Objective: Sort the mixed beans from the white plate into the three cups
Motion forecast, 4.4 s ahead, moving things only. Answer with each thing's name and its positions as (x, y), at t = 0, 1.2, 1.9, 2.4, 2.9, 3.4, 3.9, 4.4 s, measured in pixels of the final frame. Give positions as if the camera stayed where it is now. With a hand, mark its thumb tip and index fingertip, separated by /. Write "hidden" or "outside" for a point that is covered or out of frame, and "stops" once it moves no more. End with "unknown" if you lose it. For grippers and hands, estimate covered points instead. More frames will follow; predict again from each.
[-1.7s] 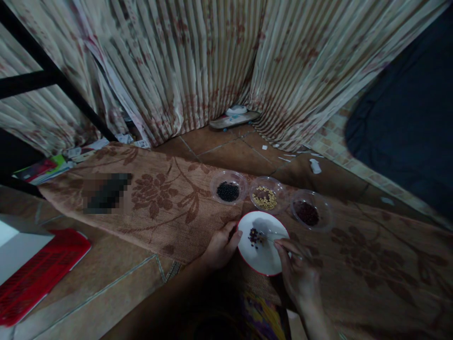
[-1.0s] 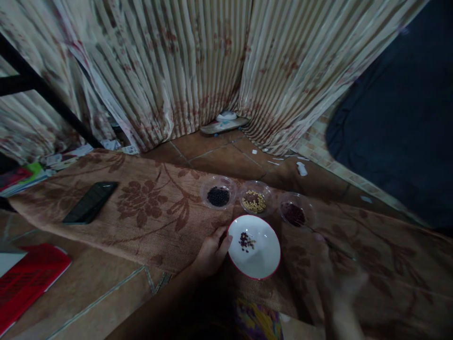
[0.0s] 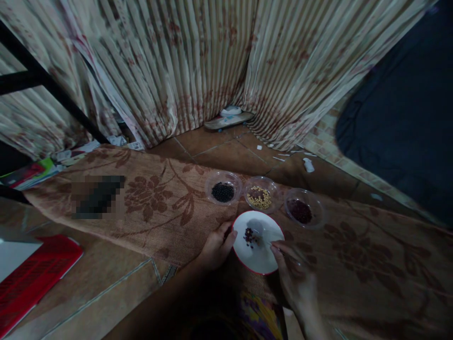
pair of metal chopsticks: (280, 249) (276, 248) (291, 244) (338, 239) (276, 246) (274, 246) (275, 246) (281, 242)
right hand: (275, 252)/(271, 247) (270, 249)/(266, 244) (290, 245)/(287, 242) (327, 238)/(325, 236) (269, 245)/(266, 240) (266, 245)/(263, 241) (270, 245)/(268, 242) (278, 244)/(275, 240)

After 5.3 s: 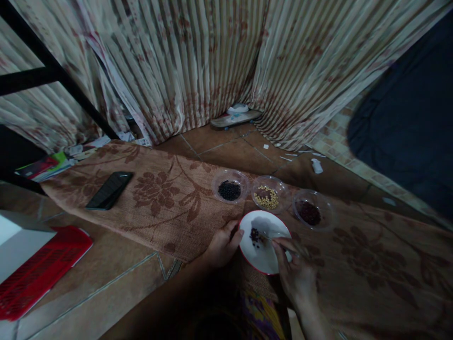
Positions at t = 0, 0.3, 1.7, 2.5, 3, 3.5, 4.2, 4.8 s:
pair of metal chopsticks: (282, 246) (282, 246) (288, 260) (287, 260) (378, 241) (298, 252) (288, 255) (287, 255)
right hand: (275, 245)/(273, 243) (276, 246)/(273, 243) (283, 260)/(280, 258) (281, 261)/(276, 259) (369, 233)/(365, 232) (296, 254)/(292, 252) (283, 257)/(279, 253) (282, 257)/(278, 254)

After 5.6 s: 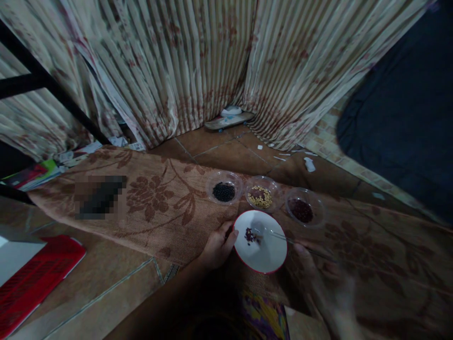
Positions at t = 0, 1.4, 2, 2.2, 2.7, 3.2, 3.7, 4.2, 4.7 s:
pair of metal chopsticks: (300, 246) (291, 254) (287, 255) (284, 255) (278, 256) (279, 254) (345, 234) (279, 262) (278, 260)
right hand: (298, 248)/(296, 246) (288, 259)/(289, 252) (284, 257)/(285, 254) (281, 257)/(283, 255) (273, 258)/(273, 253) (275, 260)/(273, 255) (336, 228)/(336, 225) (273, 264)/(270, 259) (272, 263)/(268, 259)

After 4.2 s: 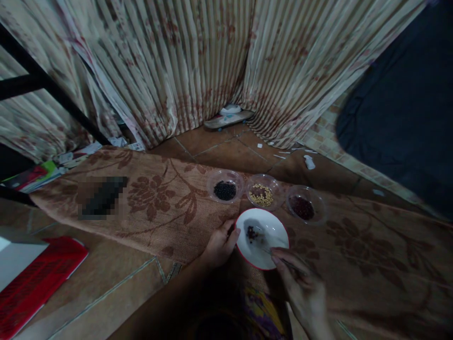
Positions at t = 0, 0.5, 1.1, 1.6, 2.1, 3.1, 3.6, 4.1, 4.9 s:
pair of metal chopsticks: (282, 259) (280, 257) (281, 254) (360, 227) (294, 249) (279, 255) (282, 255) (280, 256) (313, 247)
right hand: (276, 262)/(273, 257) (275, 260)/(271, 257) (274, 256)/(270, 253) (350, 222)/(351, 223) (290, 250)/(289, 245) (273, 258)/(268, 253) (277, 257)/(272, 253) (274, 258)/(268, 254) (307, 247)/(305, 244)

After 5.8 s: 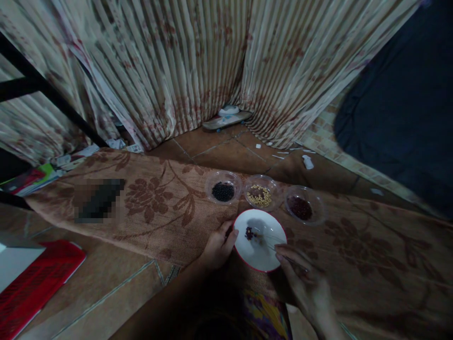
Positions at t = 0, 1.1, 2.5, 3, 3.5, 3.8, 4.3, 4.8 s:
pair of metal chopsticks: (286, 255) (291, 248) (283, 255) (356, 230) (280, 254) stops
right hand: (279, 259)/(275, 255) (287, 251)/(284, 246) (277, 259)/(273, 255) (348, 227)/(348, 225) (274, 255)/(269, 252) (271, 258)/(265, 252) stops

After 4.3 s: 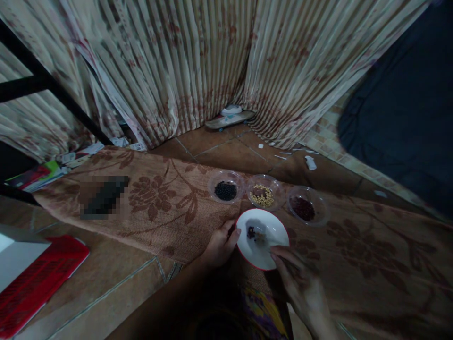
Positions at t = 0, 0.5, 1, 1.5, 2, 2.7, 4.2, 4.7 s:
pair of metal chopsticks: (281, 257) (280, 255) (279, 256) (280, 258) (280, 260) (343, 247) (276, 248) (284, 247)
right hand: (275, 259)/(270, 255) (273, 258)/(268, 254) (273, 260)/(267, 254) (274, 260)/(269, 256) (275, 262)/(269, 257) (323, 241)/(321, 236) (269, 247)/(263, 242) (277, 246)/(273, 241)

